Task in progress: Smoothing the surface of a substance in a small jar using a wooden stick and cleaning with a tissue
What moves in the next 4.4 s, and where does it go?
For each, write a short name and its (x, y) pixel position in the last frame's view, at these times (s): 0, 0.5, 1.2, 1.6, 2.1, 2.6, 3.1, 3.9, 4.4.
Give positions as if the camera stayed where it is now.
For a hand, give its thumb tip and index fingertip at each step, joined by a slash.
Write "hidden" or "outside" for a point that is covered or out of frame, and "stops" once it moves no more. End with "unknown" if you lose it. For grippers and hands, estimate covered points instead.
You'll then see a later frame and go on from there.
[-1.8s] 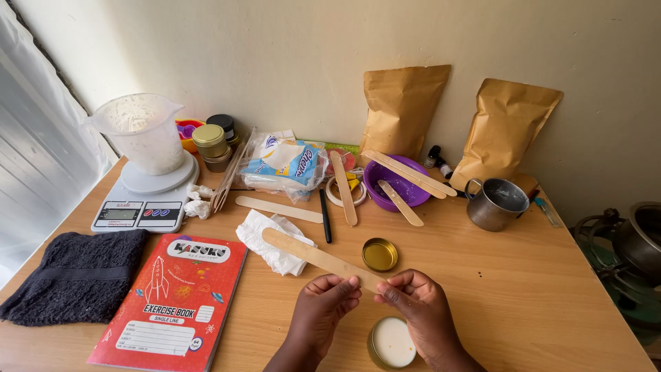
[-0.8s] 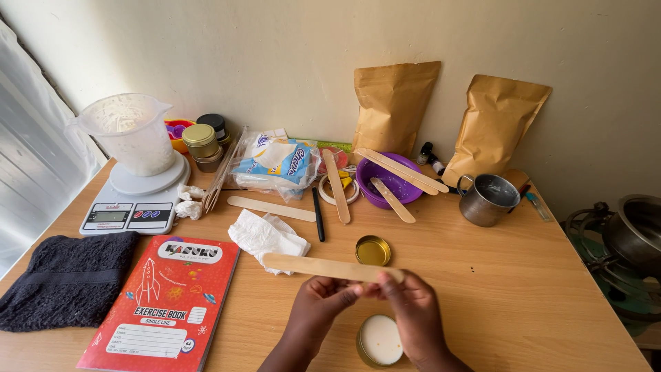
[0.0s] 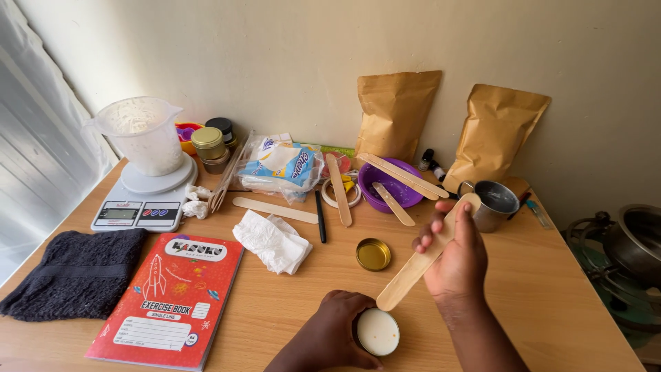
wide wooden stick: (429, 251) (410, 262) (416, 259) (486, 233) (475, 218) (457, 223) (459, 250) (426, 248) (418, 254)
bunch of wooden sticks: (403, 176) (403, 176) (403, 176) (403, 176) (403, 176) (402, 179) (412, 178) (401, 174) (379, 185)
wax-stained wooden stick: (393, 205) (393, 205) (393, 205) (393, 205) (393, 205) (396, 203) (395, 198) (371, 185) (377, 188)
left hand: outside/(378, 308) (382, 368)/(379, 306) (384, 371)/(378, 309) (377, 371)/(367, 312) (336, 257)/(340, 257) (398, 207)/(393, 220) (406, 213)/(402, 218) (387, 207)/(383, 210) (387, 206)/(384, 209)
right hand: (468, 202)/(440, 208) (433, 215)/(409, 236) (445, 215)/(418, 233) (543, 213)/(521, 208) (456, 187)/(454, 186) (429, 192)/(437, 197) (434, 212)/(438, 212) (421, 206)/(422, 210) (393, 217)/(400, 216)

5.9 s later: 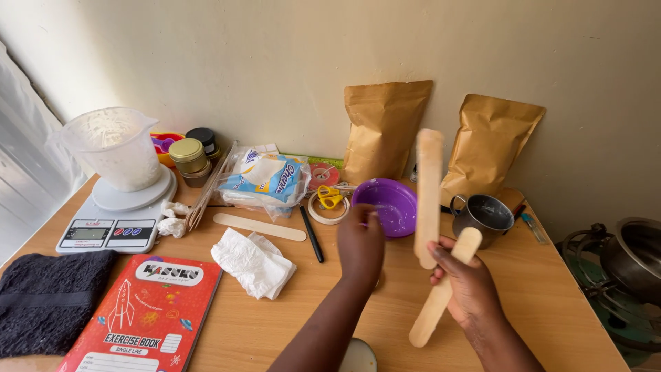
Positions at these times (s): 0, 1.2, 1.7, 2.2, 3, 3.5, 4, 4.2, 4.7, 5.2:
wide wooden stick: (445, 287) (456, 280) (443, 278) (428, 270) (415, 253) (422, 235) (416, 288) (401, 275) (394, 270) (420, 311)
bunch of wooden sticks: (429, 198) (408, 222) (404, 221) (410, 244) stops
purple plastic bowl with wax flecks: (386, 207) (336, 207) (340, 207) (359, 219) (361, 208) (366, 181) (299, 265) (289, 294) (298, 297) (315, 296)
purple plastic bowl: hidden hidden hidden hidden hidden (367, 223) (364, 214) (364, 213) (371, 218) (372, 210)
left hand: (373, 216)/(379, 210) (317, 232)/(311, 228) (322, 229)/(314, 227) (334, 234)/(329, 230) (339, 210)/(325, 198) (330, 173)/(327, 161) (251, 274)/(256, 257) (240, 302)/(245, 285) (250, 307)/(254, 292) (267, 305)/(274, 296)
right hand: (429, 249)/(432, 238) (425, 247)/(426, 240) (421, 245)/(427, 242) (398, 233)/(402, 233) (394, 225)/(400, 216) (408, 197)/(409, 189) (398, 236)/(397, 251) (393, 226)/(393, 234) (396, 230)/(400, 236) (441, 258)/(423, 258)

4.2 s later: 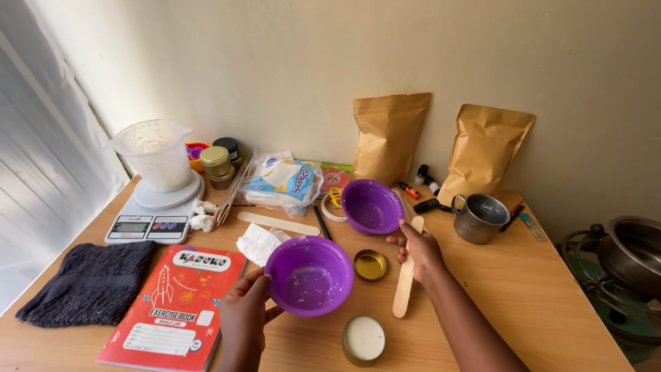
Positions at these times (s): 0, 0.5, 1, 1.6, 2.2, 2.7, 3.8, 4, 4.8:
wide wooden stick: (408, 267) (401, 262) (426, 299) (428, 288) (436, 306) (445, 294) (432, 284) (432, 282) (427, 292)
small gold tin of white wax: (364, 340) (364, 340) (364, 340) (364, 340) (375, 348) (384, 350) (389, 348) stops
purple plastic bowl with wax flecks: (309, 275) (317, 281) (330, 281) stops
left hand: (268, 280)/(271, 268) (276, 286)/(278, 276) (290, 285)/(295, 279) (357, 348)/(332, 336) outside/(358, 330) outside/(370, 333) outside/(388, 326) outside/(387, 328) outside/(386, 333)
right hand: (400, 222)/(399, 229) (403, 226)/(406, 231) (444, 250)/(427, 251) (484, 257)/(460, 236) (478, 260)/(453, 267) (492, 252)/(461, 272) (451, 253)/(432, 264) (452, 247)/(432, 263) (446, 250)/(428, 267)

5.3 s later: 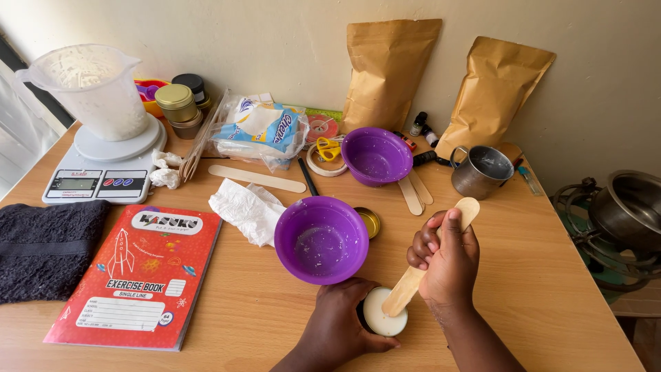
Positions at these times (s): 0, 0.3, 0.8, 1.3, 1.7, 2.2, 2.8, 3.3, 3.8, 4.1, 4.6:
wide wooden stick: (431, 257) (429, 257) (429, 256) (426, 256) (425, 256) (423, 257) (421, 260) (419, 262) (416, 265) (433, 257) (435, 256)
left hand: (398, 348)/(381, 298) (397, 348)/(383, 295) (398, 347)/(383, 296) (398, 348)/(384, 296) (397, 348)/(384, 295) (398, 349)/(385, 295) (399, 349)/(384, 294) (398, 349)/(384, 295) (397, 348)/(383, 294) (399, 349)/(385, 295) (365, 343)/(374, 276)
right hand: (455, 208)/(433, 229) (453, 208)/(434, 227) (451, 207)/(433, 225) (449, 206)/(432, 224) (446, 206)/(431, 224) (442, 207)/(428, 223) (438, 210)/(426, 225) (436, 214)/(425, 227) (431, 216)/(423, 227) (453, 210)/(445, 220) (456, 204)/(446, 219)

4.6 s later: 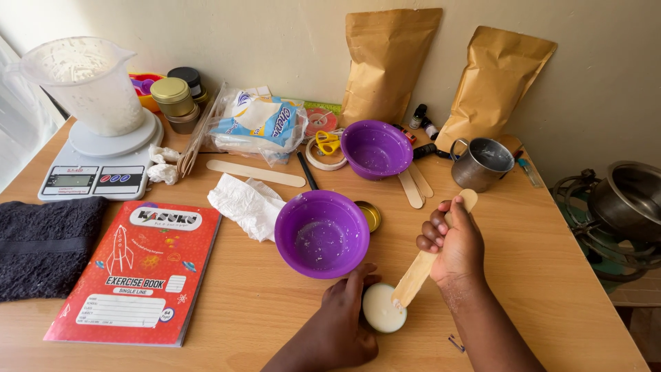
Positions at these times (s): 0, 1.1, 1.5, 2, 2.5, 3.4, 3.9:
wide wooden stick: (435, 249) (418, 260) (422, 258) (417, 259) (413, 259) (411, 262) (418, 259)
left hand: (366, 336)/(374, 270) (392, 344)/(381, 287) (395, 343)/(380, 285) (399, 345)/(382, 284) (399, 345)/(383, 285) (387, 340)/(381, 268) (397, 347)/(378, 289)
right hand: (456, 197)/(445, 211) (444, 209)/(427, 226) (449, 207)/(431, 225) (441, 209)/(428, 225) (435, 210)/(422, 226) (430, 214)/(423, 226) (445, 210)/(431, 224)

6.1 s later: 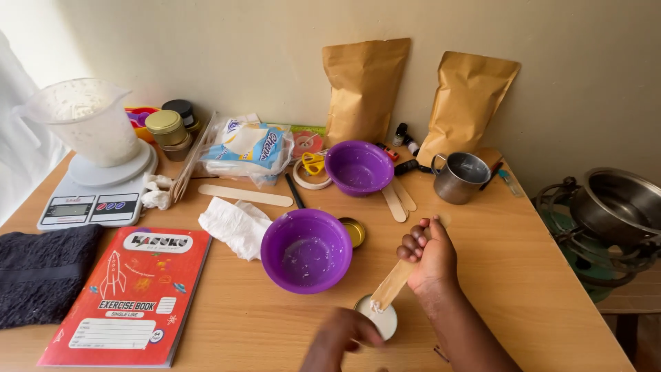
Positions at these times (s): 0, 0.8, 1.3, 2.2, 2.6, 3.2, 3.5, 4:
left hand: (384, 368)/(365, 331) (383, 346)/(374, 294) stops
right hand: (434, 215)/(425, 225) (436, 214)/(421, 231) (430, 215)/(417, 232) (429, 216)/(419, 231) (430, 216)/(417, 233) (428, 218)/(416, 235) (425, 220)/(414, 236) (418, 223)/(410, 238)

